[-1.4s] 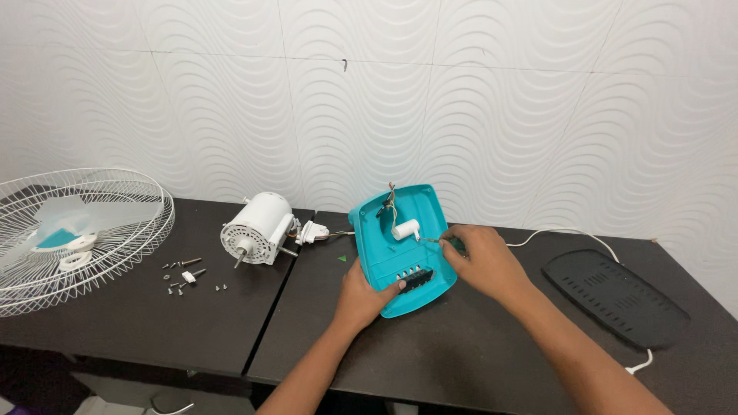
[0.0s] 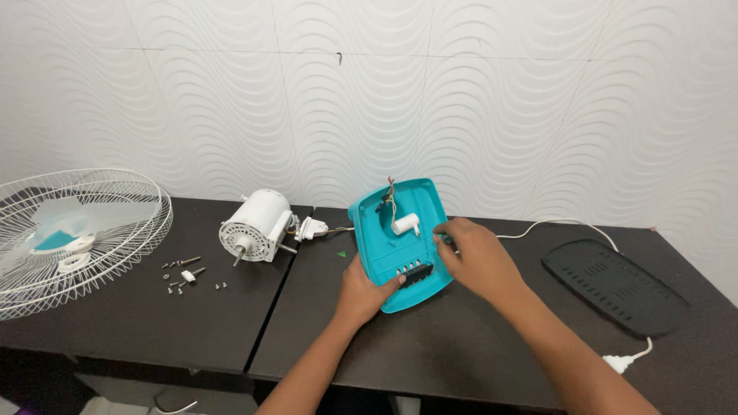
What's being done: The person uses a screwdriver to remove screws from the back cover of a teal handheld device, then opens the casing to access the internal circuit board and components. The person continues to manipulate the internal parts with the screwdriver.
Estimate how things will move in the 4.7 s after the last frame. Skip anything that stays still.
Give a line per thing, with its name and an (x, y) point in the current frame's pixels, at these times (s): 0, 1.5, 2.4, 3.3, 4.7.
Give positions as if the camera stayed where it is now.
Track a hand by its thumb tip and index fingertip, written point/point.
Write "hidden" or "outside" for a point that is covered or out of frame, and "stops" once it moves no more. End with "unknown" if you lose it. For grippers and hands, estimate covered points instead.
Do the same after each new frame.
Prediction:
green-handled screwdriver: (441, 239) (438, 240) (436, 239) (426, 236) (430, 274)
left hand: (401, 279)/(383, 254) (403, 278)/(384, 252) (401, 277)/(383, 251) (403, 278)/(385, 252) (404, 278)/(403, 269)
right hand: (439, 242)/(437, 232) (454, 266)/(439, 235) (439, 243)/(445, 237) (417, 238)/(424, 232) (413, 272)/(411, 277)

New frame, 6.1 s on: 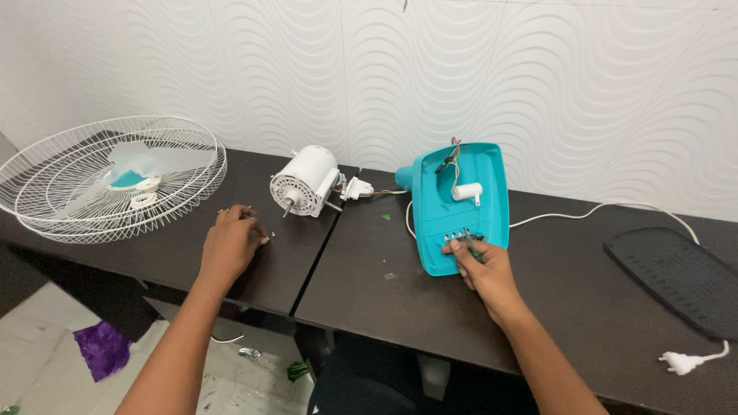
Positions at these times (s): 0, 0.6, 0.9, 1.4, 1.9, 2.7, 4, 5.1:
green-handled screwdriver: (473, 248) (514, 245) (479, 243) (471, 243) (481, 210) (537, 278) (524, 248) (470, 272)
white cylindrical capacitor: (466, 191) (466, 191) (466, 191) (466, 191) (465, 187) (466, 215) stops
left hand: (263, 243)/(259, 233) (338, 229)/(329, 215) (440, 213)/(419, 185) (430, 210)/(421, 190) (427, 211)/(419, 190) (419, 227)/(413, 210) (417, 231)/(410, 221) (430, 225)/(435, 214)
right hand: (453, 243)/(443, 254) (503, 229)/(493, 228) (451, 265)/(472, 236) (469, 249)/(470, 234) (463, 217)/(474, 181) (542, 245)/(500, 241) (509, 241)/(506, 232) (469, 252)/(466, 237)

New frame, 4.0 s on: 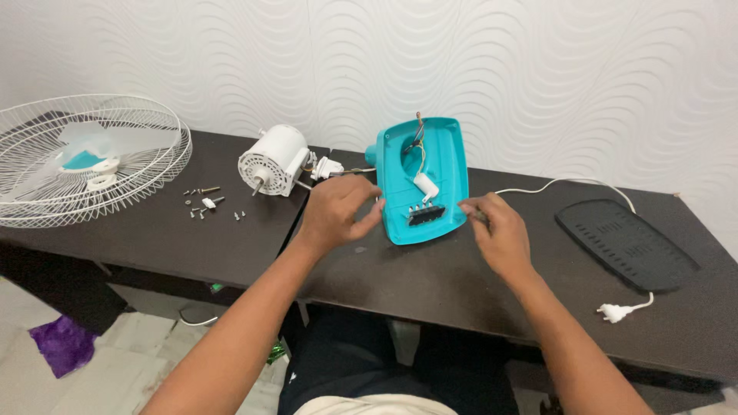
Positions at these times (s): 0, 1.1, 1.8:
green-handled screwdriver: (477, 216) (430, 241) (430, 241)
left hand: (378, 201)/(372, 192) (392, 199)/(397, 190) (389, 194)/(390, 184)
right hand: (464, 210)/(462, 202) (429, 223)/(425, 208) (426, 229)/(426, 212)

